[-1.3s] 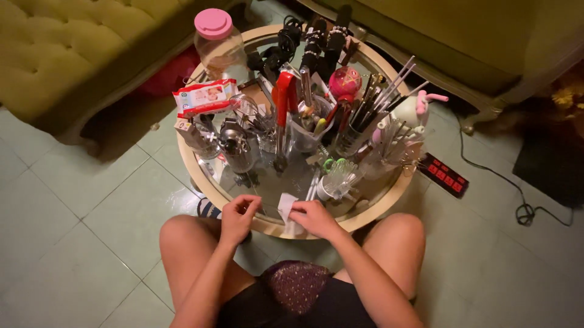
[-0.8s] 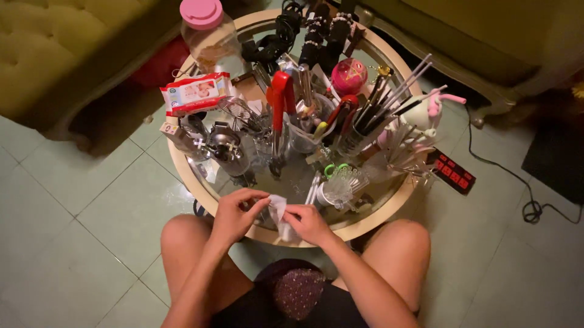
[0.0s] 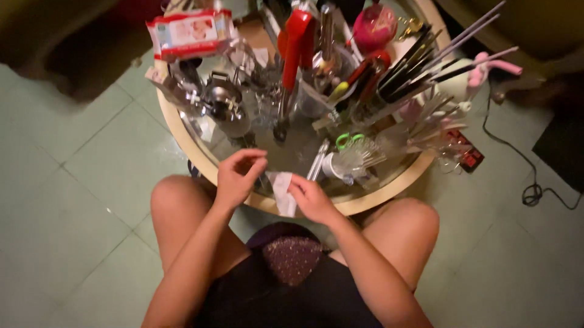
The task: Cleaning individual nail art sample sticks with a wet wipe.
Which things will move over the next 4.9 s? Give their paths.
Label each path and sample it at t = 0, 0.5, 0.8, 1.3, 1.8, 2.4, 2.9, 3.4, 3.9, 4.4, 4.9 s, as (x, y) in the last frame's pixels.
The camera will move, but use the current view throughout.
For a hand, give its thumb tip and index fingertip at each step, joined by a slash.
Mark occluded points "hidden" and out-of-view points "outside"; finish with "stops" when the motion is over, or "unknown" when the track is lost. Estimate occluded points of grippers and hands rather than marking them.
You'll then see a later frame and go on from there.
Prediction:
left hand: (264, 164)/(264, 157) (263, 165)/(263, 158) (262, 165)/(266, 157) (263, 164)/(267, 155) (276, 176)/(273, 173) (256, 159)/(258, 152) (283, 181)/(283, 175) (252, 152)/(252, 152) (260, 159)/(263, 150) (273, 167)/(275, 163) (282, 176)/(278, 174)

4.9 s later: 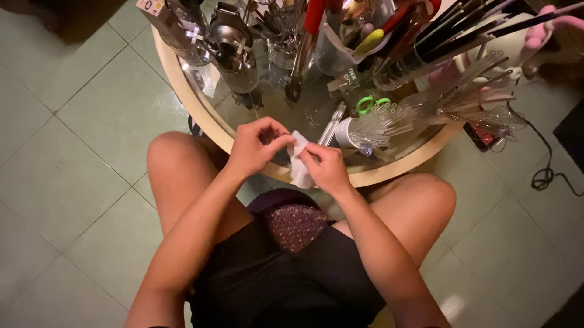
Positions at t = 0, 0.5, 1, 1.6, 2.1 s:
white wet wipe: (299, 159) (290, 166) (293, 153) (289, 170) (290, 158)
left hand: (289, 139)/(285, 137) (259, 111)/(258, 105) (278, 124)/(277, 117) (259, 111)/(257, 105) (273, 122)/(271, 116)
right hand: (300, 153)/(295, 147) (296, 154)/(289, 152) (306, 149)/(296, 150) (298, 158)/(288, 157) (295, 159)/(286, 153)

